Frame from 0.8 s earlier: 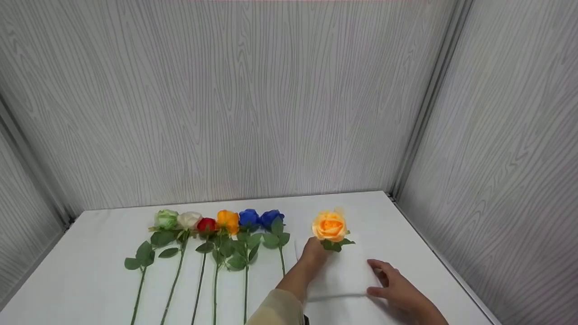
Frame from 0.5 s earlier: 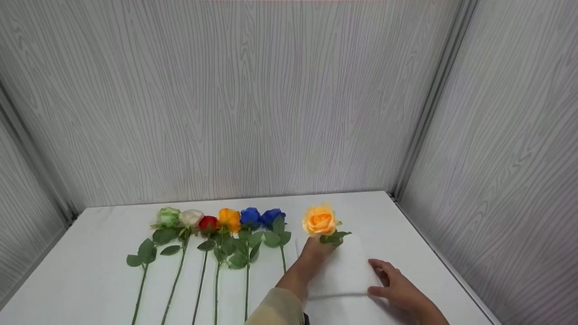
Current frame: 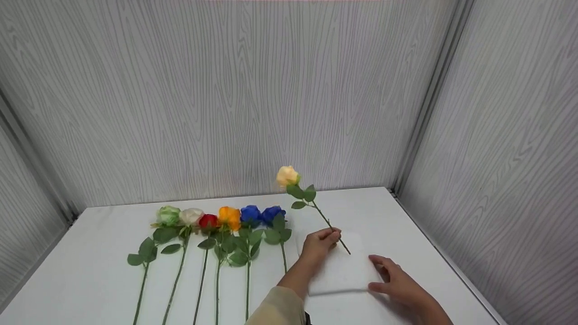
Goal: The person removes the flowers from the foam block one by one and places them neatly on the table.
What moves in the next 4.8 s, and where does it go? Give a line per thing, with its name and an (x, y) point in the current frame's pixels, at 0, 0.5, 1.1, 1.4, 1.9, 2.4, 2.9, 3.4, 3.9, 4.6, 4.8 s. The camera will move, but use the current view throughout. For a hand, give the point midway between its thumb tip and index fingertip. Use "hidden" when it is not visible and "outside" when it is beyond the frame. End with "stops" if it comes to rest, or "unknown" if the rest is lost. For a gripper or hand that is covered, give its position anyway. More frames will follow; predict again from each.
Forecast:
pale peach rose: (312, 203) (315, 198) (315, 198) (311, 196) (316, 196) (305, 198) (291, 200) (268, 204) (250, 212) (225, 220) (217, 223)
left hand: (336, 228) (332, 225) (330, 225) (327, 223) (322, 225) (308, 226) (292, 229) (267, 233) (249, 240) (222, 248) (214, 251)

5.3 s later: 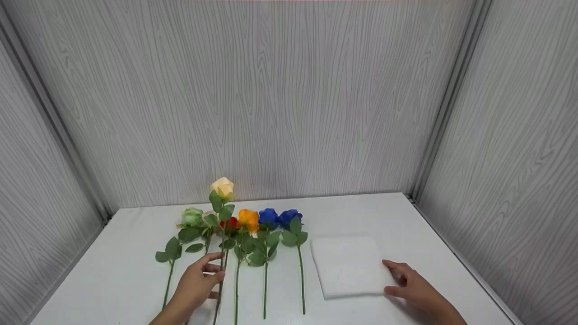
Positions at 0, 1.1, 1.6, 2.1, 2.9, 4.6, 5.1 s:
pale peach rose: (223, 233) (185, 245) (167, 254) (152, 257) (152, 259) stops
left hand: (220, 259) (183, 269) (165, 277) (148, 285) (146, 283) (139, 288) (136, 291)

